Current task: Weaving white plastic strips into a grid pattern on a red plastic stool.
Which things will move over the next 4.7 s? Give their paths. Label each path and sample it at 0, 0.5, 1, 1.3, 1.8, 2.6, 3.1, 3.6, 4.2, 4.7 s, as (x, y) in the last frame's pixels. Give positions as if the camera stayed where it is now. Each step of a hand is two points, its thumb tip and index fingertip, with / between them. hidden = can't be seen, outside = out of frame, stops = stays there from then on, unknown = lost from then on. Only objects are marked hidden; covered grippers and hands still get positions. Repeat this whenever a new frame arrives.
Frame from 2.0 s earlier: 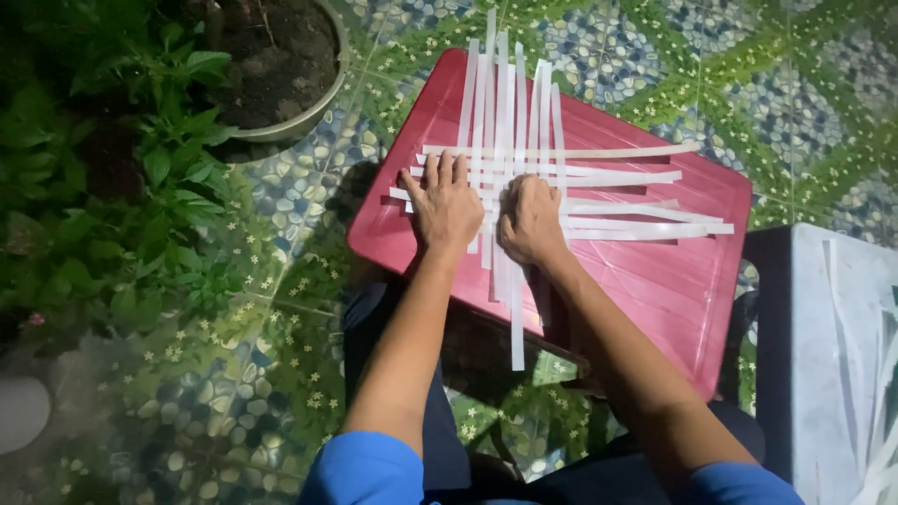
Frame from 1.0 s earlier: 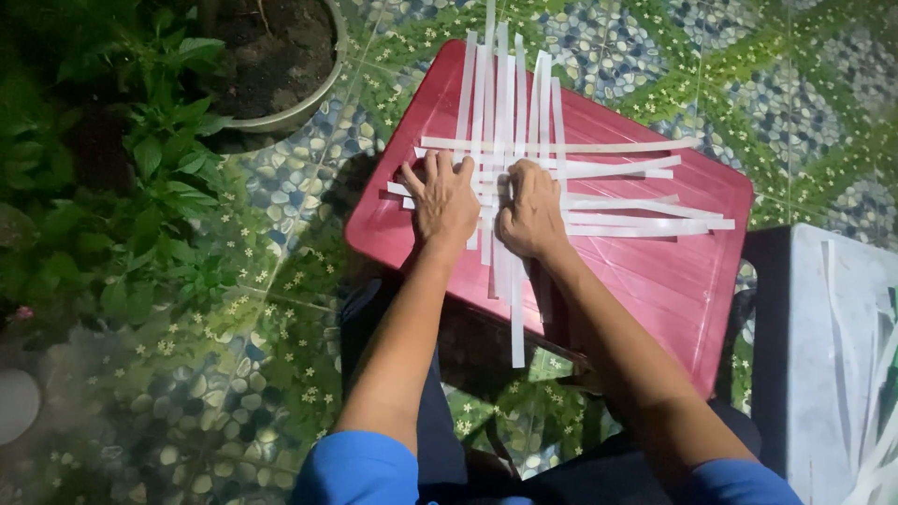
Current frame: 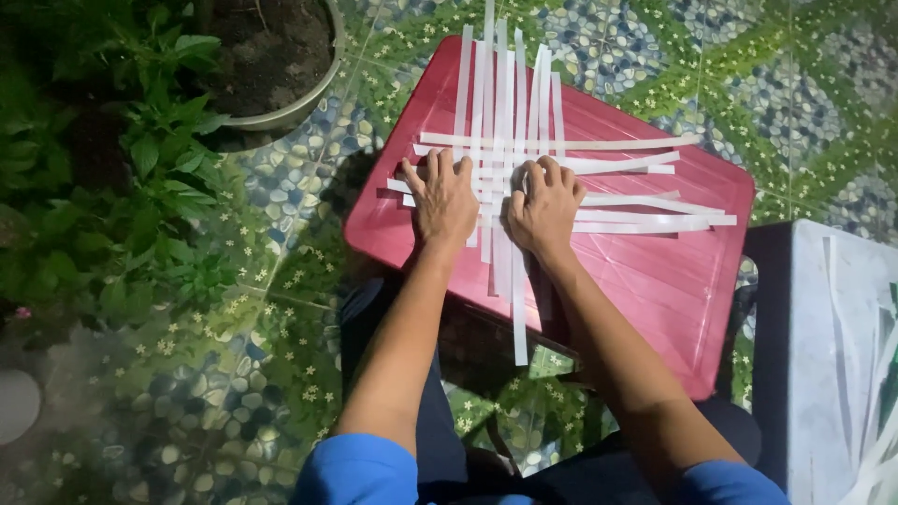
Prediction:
left hand: (458, 181)/(466, 169) (459, 181)/(464, 167) (469, 176)/(464, 144) (470, 175)/(466, 156) (468, 176)/(466, 163) (482, 173)/(461, 141) (484, 171)/(465, 140) (483, 170)/(466, 139) (477, 173)/(464, 140) (471, 176)/(468, 152)
right hand: (519, 195)/(523, 166) (520, 198)/(528, 174) (515, 197)/(521, 161) (517, 196)/(524, 159) (518, 196)/(525, 175) (508, 190)/(517, 138) (509, 182)/(523, 147) (521, 179)/(532, 158) (515, 177)/(522, 159) (517, 175)/(518, 155)

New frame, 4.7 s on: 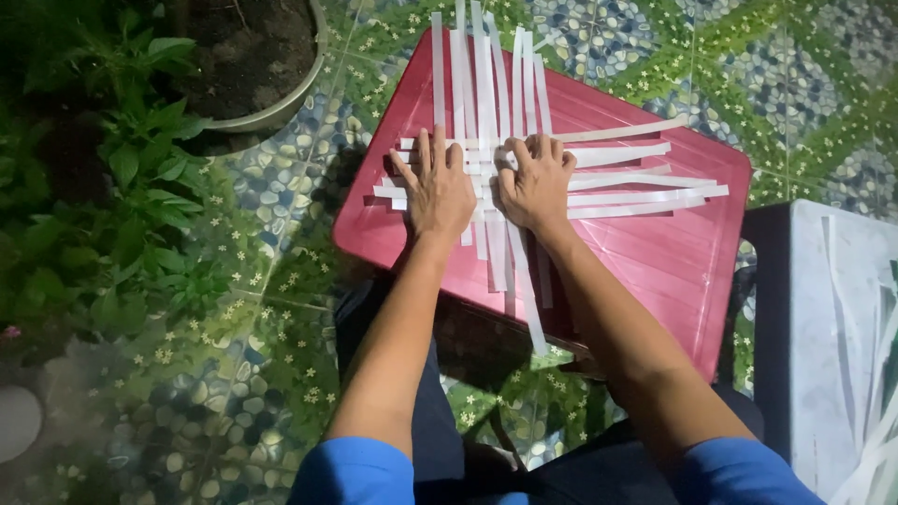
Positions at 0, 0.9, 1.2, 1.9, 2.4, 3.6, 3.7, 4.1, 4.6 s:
left hand: (459, 173)/(455, 148) (464, 176)/(460, 158) (465, 175)/(462, 152) (469, 175)/(472, 152) (474, 174)/(473, 148) stops

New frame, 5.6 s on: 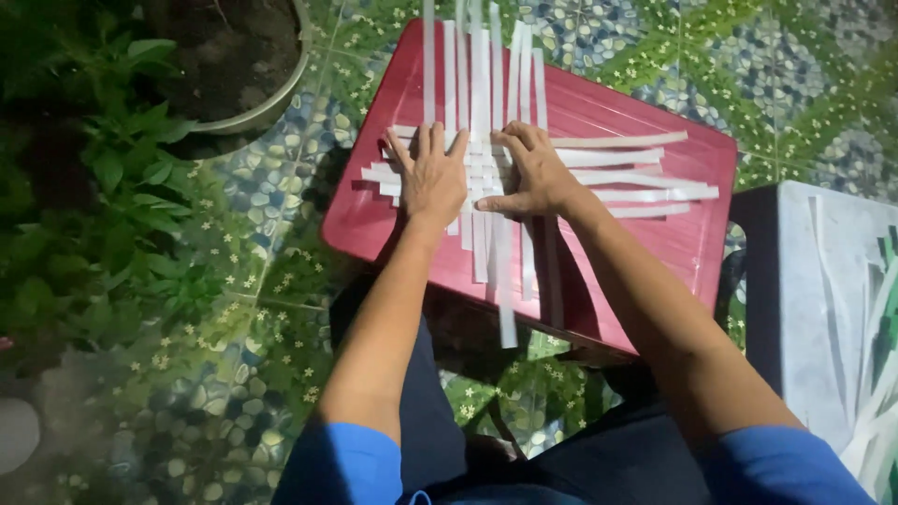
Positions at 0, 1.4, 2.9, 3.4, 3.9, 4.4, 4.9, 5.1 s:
woven grid of white plastic strips: (485, 171) (459, 191) (472, 197) (465, 199) (458, 194) (451, 185) stops
left hand: (455, 162)/(465, 136) (485, 264)/(477, 246) (465, 216)/(417, 164) (458, 302)/(421, 184) (416, 282)/(420, 164) (398, 249)/(412, 158) (405, 223)/(417, 155) (414, 249)/(411, 158)
right hand: (484, 212)/(495, 136) (442, 169)/(434, 152) (533, 252)/(517, 177) (544, 247)/(488, 136) (538, 251)/(482, 139) (525, 231)/(465, 129) (518, 230)/(464, 129) (514, 229)/(465, 138)

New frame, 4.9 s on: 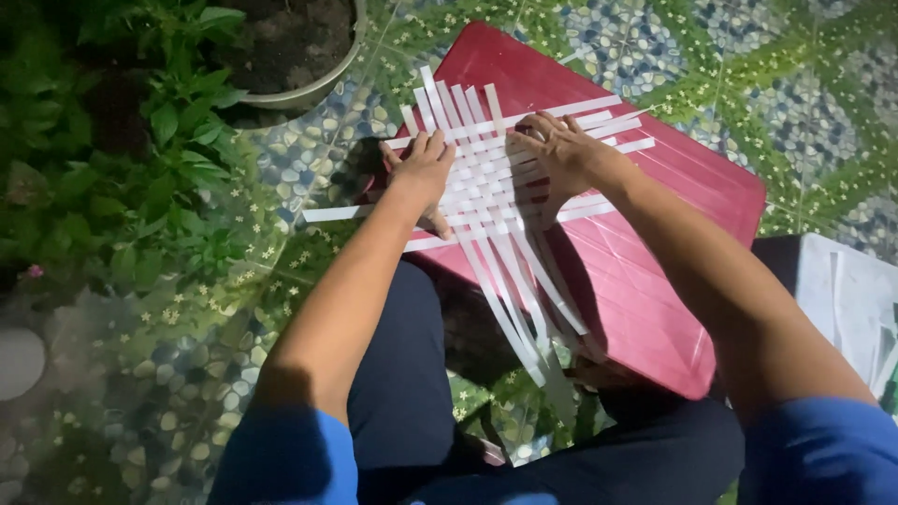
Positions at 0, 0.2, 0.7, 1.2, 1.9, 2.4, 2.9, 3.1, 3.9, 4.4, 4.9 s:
left hand: (436, 210)/(457, 148) (441, 236)/(449, 151) (445, 240)/(449, 150) (443, 238)/(452, 153) (566, 273)/(563, 248) (552, 280)/(533, 271) (547, 283)/(531, 280) (546, 284)/(531, 281) (546, 284)/(526, 287) (545, 282)/(528, 284) (540, 285)/(521, 290)
right hand: (543, 232)/(506, 130) (540, 231)/(505, 138) (537, 227)/(508, 138) (534, 225)/(510, 140) (535, 217)/(516, 154) (531, 222)/(510, 144) (525, 232)/(495, 187) (525, 227)/(497, 185) (505, 214)/(496, 190) (506, 208)/(505, 193) (488, 217)/(507, 204)

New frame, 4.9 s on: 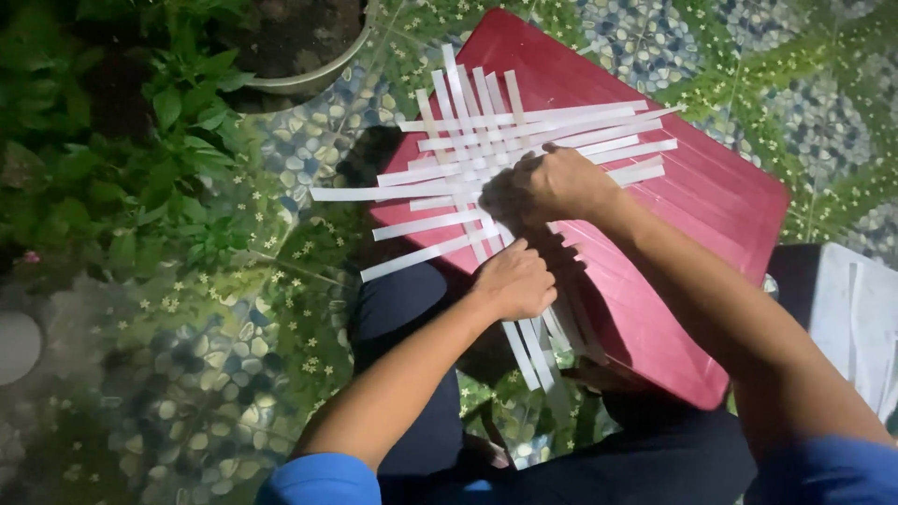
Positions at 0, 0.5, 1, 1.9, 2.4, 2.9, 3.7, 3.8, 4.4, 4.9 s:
right hand: (505, 216)/(525, 203) (518, 216)/(538, 189) (532, 200)/(525, 173) (532, 198)/(525, 172) (523, 194)/(530, 175) (538, 202)/(531, 178) (527, 193)/(542, 185) (529, 203)/(532, 179) (529, 211)/(537, 186) (548, 213)/(515, 171)

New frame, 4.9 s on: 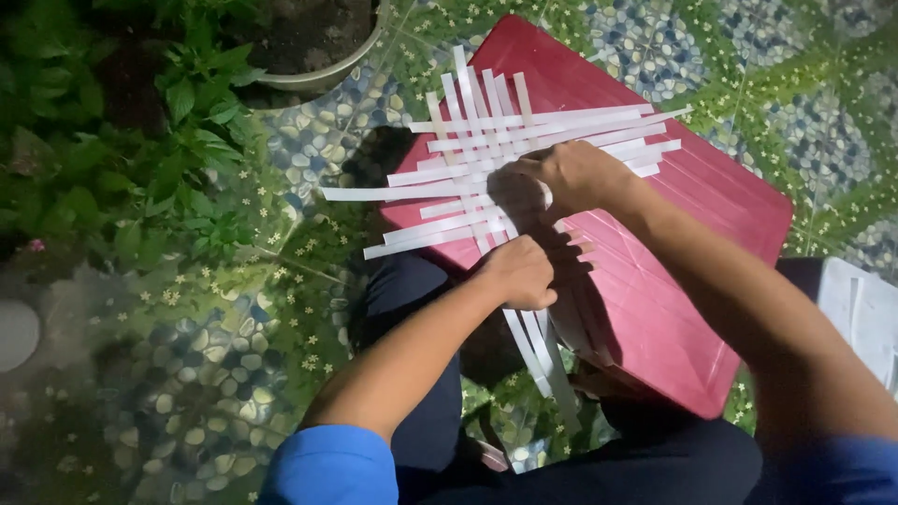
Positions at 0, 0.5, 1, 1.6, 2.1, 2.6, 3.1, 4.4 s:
left hand: (547, 293)/(527, 289) (553, 291)/(529, 288) (556, 291)/(533, 288) (547, 291)/(528, 286) (547, 291)/(530, 286) (538, 291)/(522, 285) (536, 291)/(523, 288) (521, 278)/(516, 284)
right hand: (552, 220)/(521, 178) (549, 219)/(516, 177) (546, 223)/(526, 187) (534, 210)/(526, 183) (526, 200)/(540, 187) (523, 225)/(538, 191) (529, 229)/(543, 194) (493, 133)/(481, 107)

